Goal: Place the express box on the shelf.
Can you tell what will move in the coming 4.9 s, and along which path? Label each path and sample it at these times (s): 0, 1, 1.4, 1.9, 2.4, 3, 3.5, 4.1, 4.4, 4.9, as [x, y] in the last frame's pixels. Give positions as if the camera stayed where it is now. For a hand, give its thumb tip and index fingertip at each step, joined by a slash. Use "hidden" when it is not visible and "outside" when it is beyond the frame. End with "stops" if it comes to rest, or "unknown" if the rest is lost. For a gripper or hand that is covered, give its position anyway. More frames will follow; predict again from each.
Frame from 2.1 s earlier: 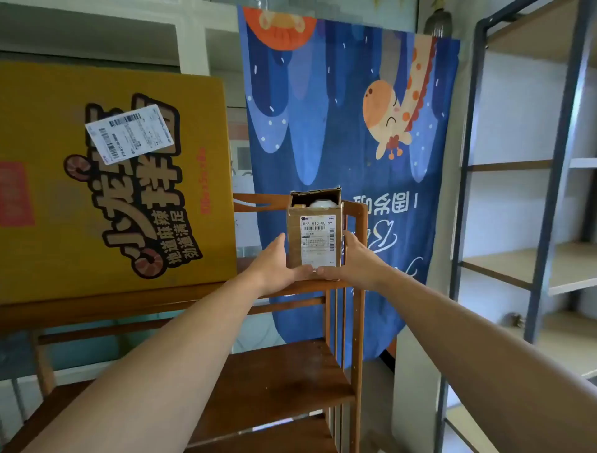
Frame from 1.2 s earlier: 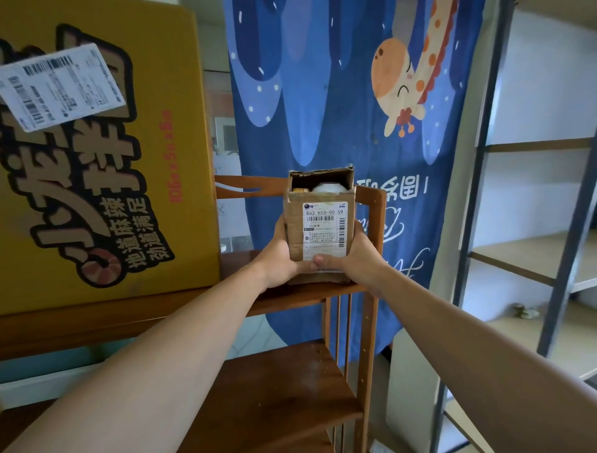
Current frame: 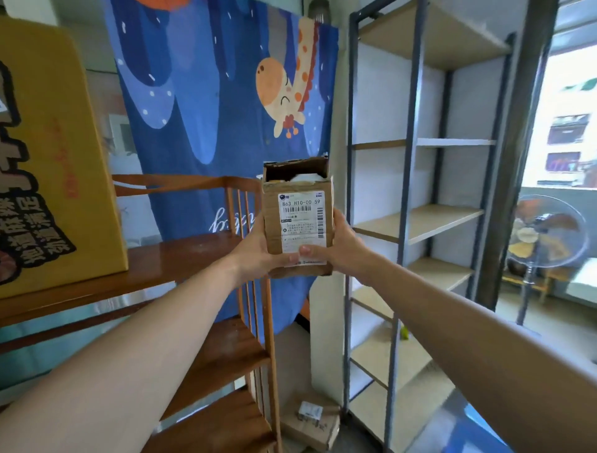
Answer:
small open cardboard box with shipping label: [298, 219] [425, 232] [488, 217] [524, 213] [526, 198] [544, 196] [564, 190] [542, 188] [521, 187] [479, 184]
left hand: [300, 264]/[285, 215] [414, 268]/[412, 228] [478, 251]/[472, 212] [514, 240]/[508, 206] [513, 223]/[509, 196] [533, 216]/[526, 194] [557, 206]/[549, 186] [539, 201]/[529, 184] [516, 200]/[507, 185] [480, 197]/[473, 185]
right hand: [300, 253]/[320, 211] [420, 261]/[443, 227] [486, 243]/[507, 214] [526, 233]/[543, 212] [526, 218]/[541, 197] [543, 213]/[557, 194] [567, 203]/[576, 188] [545, 199]/[553, 188] [524, 199]/[529, 188] [484, 195]/[482, 184]

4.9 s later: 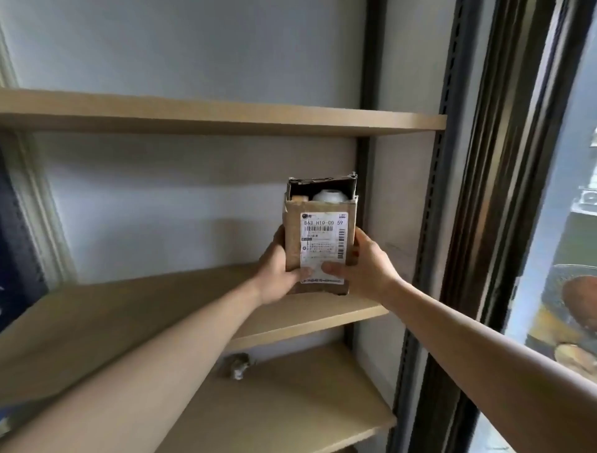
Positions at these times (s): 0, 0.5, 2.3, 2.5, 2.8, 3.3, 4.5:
small open cardboard box with shipping label: [320, 236] [237, 229] [241, 402] [241, 415] [240, 434] outside outside
left hand: [310, 273]/[304, 237] [237, 267]/[216, 231] unknown
right hand: [323, 269]/[335, 237] [245, 262]/[266, 216] [249, 442]/[257, 377] unknown

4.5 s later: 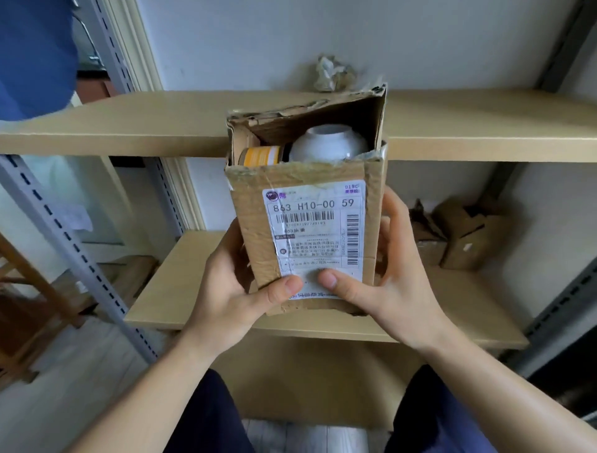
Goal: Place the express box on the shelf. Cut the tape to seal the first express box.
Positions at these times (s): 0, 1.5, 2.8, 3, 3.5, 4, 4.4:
small open cardboard box with shipping label: [310, 207] [378, 260] [400, 246] stops
left hand: [295, 269]/[276, 226] [365, 293]/[349, 259] [325, 305]/[321, 285] [317, 299]/[313, 282] [301, 287]/[288, 270] [303, 267]/[294, 253] [314, 241]/[321, 217]
right hand: [322, 271]/[366, 187] [375, 297]/[387, 266] [378, 296]/[406, 291] [347, 306]/[367, 286] [315, 264]/[332, 237] [317, 261]/[322, 227] [320, 257]/[324, 219]

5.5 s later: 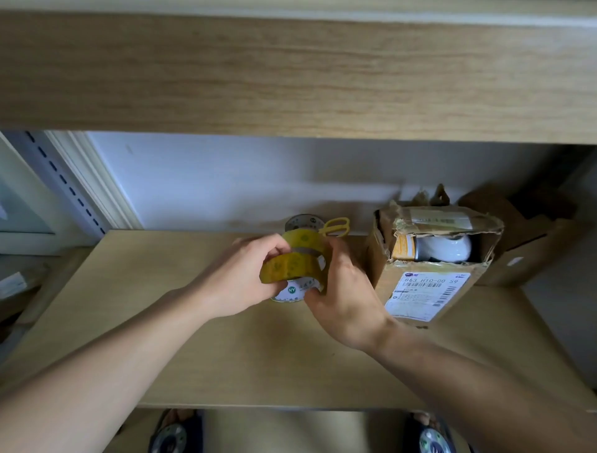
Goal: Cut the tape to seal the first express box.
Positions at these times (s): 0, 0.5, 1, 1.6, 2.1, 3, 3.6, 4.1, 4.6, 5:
yellow tape roll with green print: [292, 276] [275, 274] [269, 276] [271, 284] [269, 305] [265, 309] [265, 296] [241, 285] [232, 290] [235, 288]
left hand: [285, 285]/[290, 260] [258, 278]/[271, 260] [250, 289]/[250, 268] [284, 305]/[284, 269] [285, 277]/[295, 273] [282, 279]/[278, 268] [273, 266]/[270, 255] [260, 248]/[261, 228] [248, 250]/[245, 249] [249, 252]/[245, 253]
right hand: [313, 288]/[319, 239] [319, 282]/[311, 266] [310, 276]/[295, 286] [295, 265]/[293, 271] [291, 269]/[287, 269] [284, 263]/[279, 265] [267, 253]/[257, 255] [269, 226]/[255, 216] [313, 212]/[313, 215] [330, 222]/[331, 211]

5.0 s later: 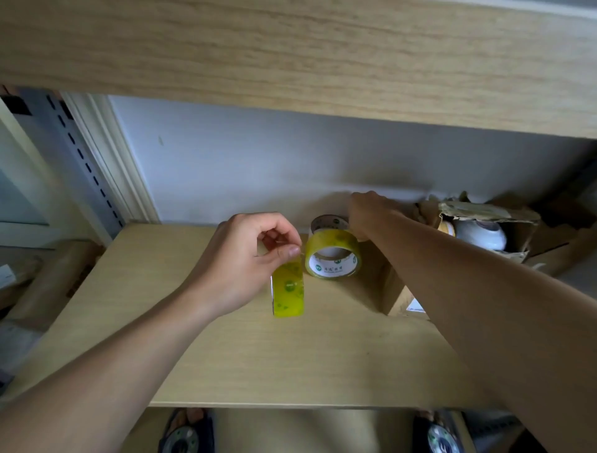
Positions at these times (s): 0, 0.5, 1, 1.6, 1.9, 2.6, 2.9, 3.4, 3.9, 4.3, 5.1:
yellow tape roll with green print: [288, 285] [288, 282] [278, 288] [273, 286] [282, 291] [282, 295] [280, 295] [282, 303] [281, 304] stops
yellow-handled scissors: hidden [330, 209] [343, 273] [337, 284] [327, 283] [325, 281] [325, 281] [322, 281] [322, 284] [325, 284] [332, 287]
left hand: [298, 250]/[299, 250] [297, 251]/[298, 251] [282, 249]/[286, 252] [276, 249]/[281, 252] [283, 252]/[288, 254] [284, 256]/[288, 259] [284, 256]/[287, 259] [285, 259]/[290, 262] [286, 261]/[289, 263] [287, 301]/[298, 264] [280, 281]/[296, 256]
right hand: [360, 223]/[359, 213] [355, 207]/[347, 201] [350, 275]/[369, 287] [337, 299]/[359, 289] [327, 299]/[348, 286] [328, 298]/[346, 281] [329, 300]/[344, 281] [326, 297]/[344, 281] [329, 293]/[350, 285] [331, 294]/[349, 281] [339, 296]/[351, 292]

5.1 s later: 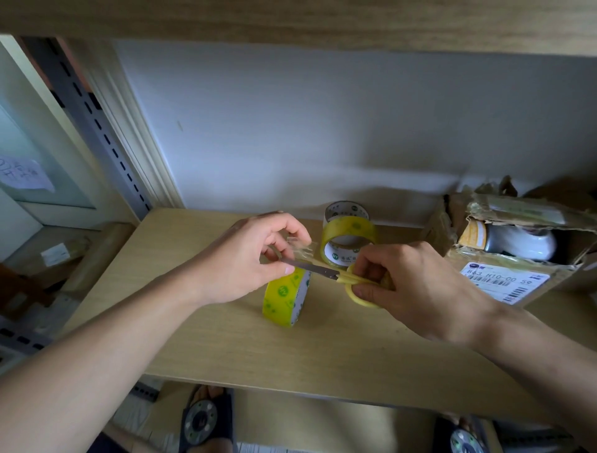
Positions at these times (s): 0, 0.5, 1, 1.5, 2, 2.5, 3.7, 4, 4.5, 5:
yellow tape roll with green print: [286, 295] [283, 286] [285, 287] [288, 288] [289, 290] [290, 288] [287, 285] [291, 282] [297, 276] [293, 267]
yellow-handled scissors: [342, 277] [349, 287] [355, 302] [340, 296] [339, 298] [339, 298] hidden hidden hidden hidden
small piece of clear tape: [299, 247] [291, 233] [297, 233] [304, 238] [306, 236] [307, 237] [320, 221] [316, 213] [313, 211] [316, 208]
left hand: [289, 268]/[305, 243] [282, 254]/[296, 231] [286, 253]/[303, 232] [291, 257]/[307, 232] [293, 261]/[315, 228] [292, 258]/[316, 227] [291, 254]/[315, 208] [287, 255]/[307, 219] [287, 257]/[297, 226] [264, 240]/[275, 213]
right hand: [349, 287]/[363, 283] [357, 297]/[369, 293] [356, 310]/[377, 312] [343, 298]/[364, 305] [324, 235]/[321, 233] [311, 242]/[318, 225] [291, 290]/[328, 206] [291, 289]/[324, 201] [300, 285]/[323, 196] [295, 283]/[327, 196]

